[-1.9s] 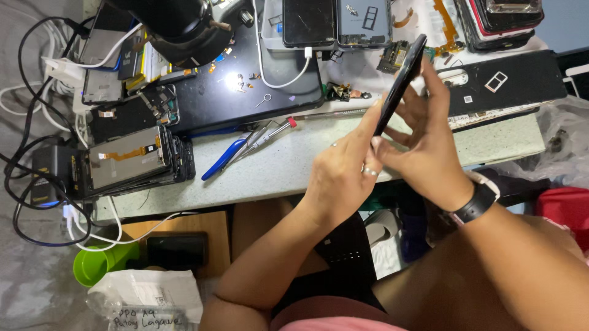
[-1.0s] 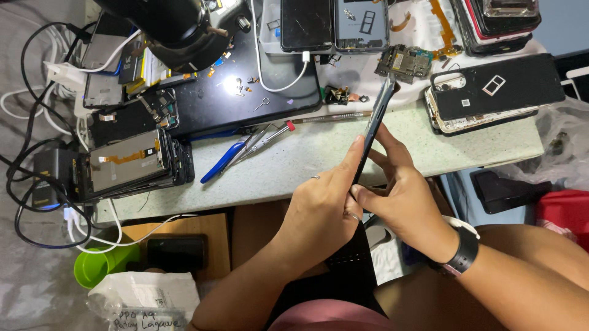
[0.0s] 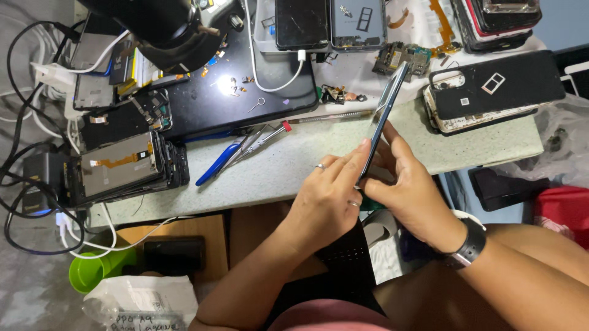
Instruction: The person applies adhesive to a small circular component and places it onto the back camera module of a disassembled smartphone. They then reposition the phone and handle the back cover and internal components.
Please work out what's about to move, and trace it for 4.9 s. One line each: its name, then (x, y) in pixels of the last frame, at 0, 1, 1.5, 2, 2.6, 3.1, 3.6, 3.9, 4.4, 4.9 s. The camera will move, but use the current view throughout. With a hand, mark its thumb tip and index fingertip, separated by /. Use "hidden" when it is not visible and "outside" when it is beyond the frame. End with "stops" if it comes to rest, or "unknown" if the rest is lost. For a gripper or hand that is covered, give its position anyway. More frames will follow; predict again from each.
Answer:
opened smartphone body with yellow-edged battery: (382, 124) (385, 118) (387, 118) (375, 147) (376, 134) (376, 127) (371, 124) (369, 125) (390, 137) (396, 137)
silver-blue phone midframe: (380, 123) (383, 118) (389, 118) (371, 146) (371, 133) (370, 125) (365, 122) (364, 123) (384, 136) (390, 136)
left hand: (349, 193)/(365, 139) (354, 187)/(361, 141) (355, 179)/(363, 149) (365, 181)/(355, 149) (376, 130)/(380, 122) (351, 155)/(367, 113) (343, 159)/(366, 103) (345, 163)/(366, 107) (373, 175)/(385, 126) (379, 176)/(384, 121)
right hand: (366, 183)/(379, 118) (372, 177)/(377, 115) (372, 174)/(380, 117) (364, 205)/(403, 106) (356, 171)/(393, 92) (351, 150)/(396, 87) (347, 157)/(391, 92) (349, 168)/(389, 91) (385, 164)/(404, 100) (391, 167)/(408, 99)

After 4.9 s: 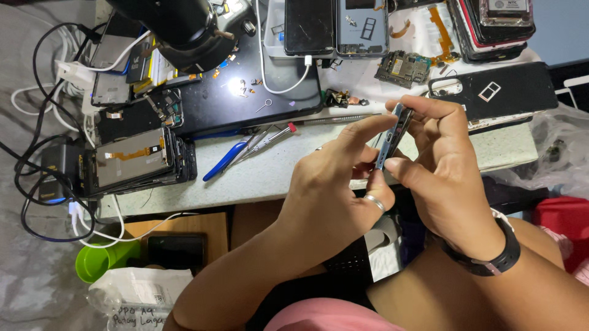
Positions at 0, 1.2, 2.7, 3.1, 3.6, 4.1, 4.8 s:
opened smartphone body with yellow-edged battery: (396, 137) (401, 127) (392, 132) (403, 127) (414, 125) (416, 124) (399, 137)
silver-blue phone midframe: (390, 136) (396, 125) (382, 127) (391, 122) (401, 117) (402, 115) (386, 126)
left hand: (379, 173)/(385, 120) (382, 177)/(390, 137) (362, 171)/(362, 143) (363, 170)/(358, 145) (371, 166)/(371, 148) (365, 170)/(369, 148) (349, 200)/(358, 163)
right hand: (391, 166)/(408, 102) (390, 169)/(412, 105) (379, 168)/(392, 125) (394, 149)/(415, 111) (411, 136)/(427, 94) (419, 133)/(432, 90) (429, 108)/(421, 79)

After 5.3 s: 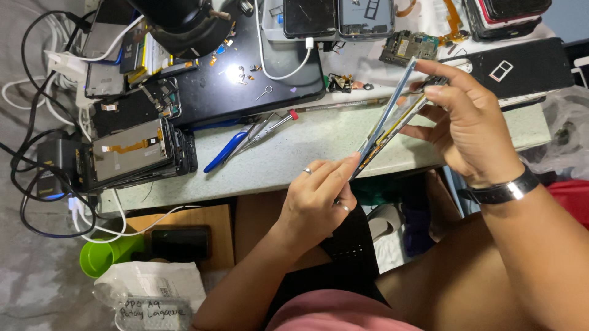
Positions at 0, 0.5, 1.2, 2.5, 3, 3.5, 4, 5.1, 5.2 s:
opened smartphone body with yellow-edged battery: (399, 124) (399, 125) (380, 134) (389, 116) (402, 110) (417, 100) (410, 105) (370, 107) (368, 109)
silver-blue phone midframe: (386, 113) (386, 115) (377, 134) (385, 115) (393, 107) (415, 98) (410, 105) (367, 106) (364, 108)
left hand: (342, 179)/(357, 154) (342, 178)/(353, 156) (336, 187)/(344, 163) (349, 177)/(353, 154) (353, 177)/(355, 148) (365, 178)/(353, 139) (365, 173)/(348, 108) (371, 136)/(348, 95) (379, 138)/(354, 98)
right hand: (431, 92)/(418, 67) (435, 93)/(421, 67) (377, 142)/(411, 78) (377, 147)/(398, 86) (389, 143)/(400, 79) (382, 162)/(395, 78) (376, 161)/(402, 58) (381, 132)/(379, 88) (364, 149)/(378, 93)

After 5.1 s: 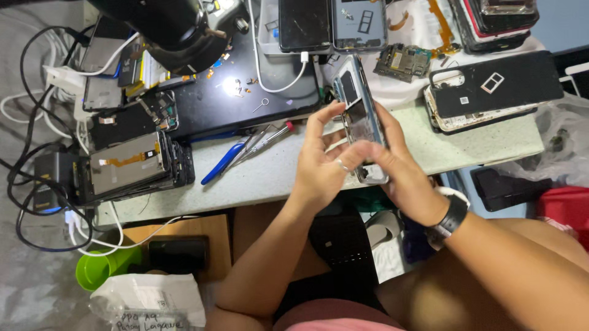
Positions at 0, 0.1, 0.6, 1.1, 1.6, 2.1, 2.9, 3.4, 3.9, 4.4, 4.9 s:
opened smartphone body with yellow-edged battery: (361, 121) (359, 123) (355, 122) (355, 151) (354, 151) (352, 154) (349, 152) (350, 155) (350, 153) (355, 150) (355, 150)
silver-blue phone midframe: (359, 120) (356, 122) (355, 123) (357, 150) (356, 151) (353, 135) (350, 117) (349, 117) (349, 116) (332, 82) (323, 78)
left hand: (363, 148)/(341, 110) (371, 150)/(347, 112) (357, 153)/(347, 104) (343, 178)/(374, 135) (324, 184)/(333, 141) (322, 151)/(315, 138) (293, 125)/(297, 111) (294, 123)/(297, 110) (296, 126)/(296, 114) (280, 124)/(272, 111) (279, 126)/(272, 116)
right hand: (372, 145)/(370, 103) (357, 161)/(369, 107) (423, 121)/(375, 108) (396, 165)/(397, 121) (388, 174)/(378, 120) (396, 150)/(393, 105) (370, 137)/(375, 134) (378, 142)/(380, 146) (369, 136)/(372, 135) (383, 112)/(382, 106) (351, 96)/(359, 88)

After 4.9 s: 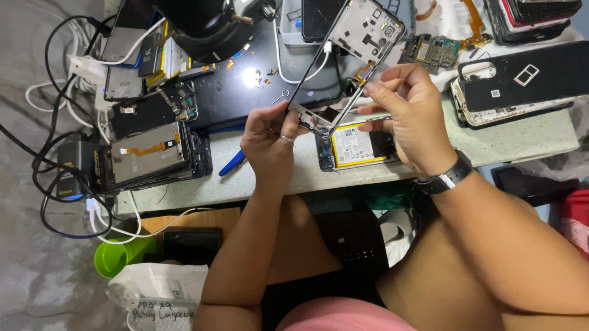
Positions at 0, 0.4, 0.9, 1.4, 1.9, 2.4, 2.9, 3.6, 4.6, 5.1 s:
silver-blue phone midframe: (344, 66) (340, 61) (340, 62) (355, 70) (521, 58) (537, 81) (527, 85) (535, 81) (528, 81) (526, 77)
silver SIM card tray: (526, 75) (526, 75) (526, 75) (538, 73) (561, 63) (586, 53) (546, 76) (546, 73) (543, 67) (539, 66)
left hand: (294, 115)/(288, 105) (293, 114)/(286, 102) (287, 113)/(285, 102) (293, 115)/(292, 103) (413, 67)/(422, 51) (460, 62)/(469, 62) (461, 65)/(465, 65) (450, 72)/(471, 55) (454, 67)/(464, 59) (417, 72)/(423, 65)
right hand: (374, 87)/(382, 78) (363, 75)/(370, 63) (561, 71)/(582, 53) (520, 84)/(540, 69) outside outside (558, 64)/(573, 47) outside (549, 70)/outside (583, 58)/outside

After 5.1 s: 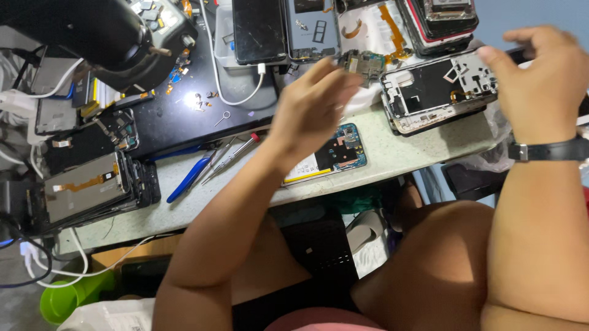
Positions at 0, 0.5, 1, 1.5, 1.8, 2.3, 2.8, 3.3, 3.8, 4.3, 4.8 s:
opened smartphone body with yellow-edged battery: (320, 156) (320, 156) (317, 159) (318, 156) (318, 156) (324, 154) (323, 155) (322, 154) (321, 155) (323, 153) (332, 152)
left hand: (350, 87)/(354, 81) (268, 118)/(268, 119) (277, 124)/(274, 120) (281, 125)/(278, 120) (283, 126)/(280, 122) (283, 128)/(281, 122) (273, 120)/(272, 116) (247, 109)/(252, 106) (235, 105)/(242, 103) (266, 114)/(272, 110) (326, 182)/(334, 147)
right hand: (491, 65)/(511, 45) (350, 161)/(347, 129) (328, 177)/(317, 143) (324, 171)/(322, 147) (323, 168)/(319, 145) (345, 160)/(342, 150) (358, 153)/(354, 144) (359, 150)/(353, 144) (361, 152)/(353, 145) (359, 153)/(347, 144) (374, 158)/(375, 132)

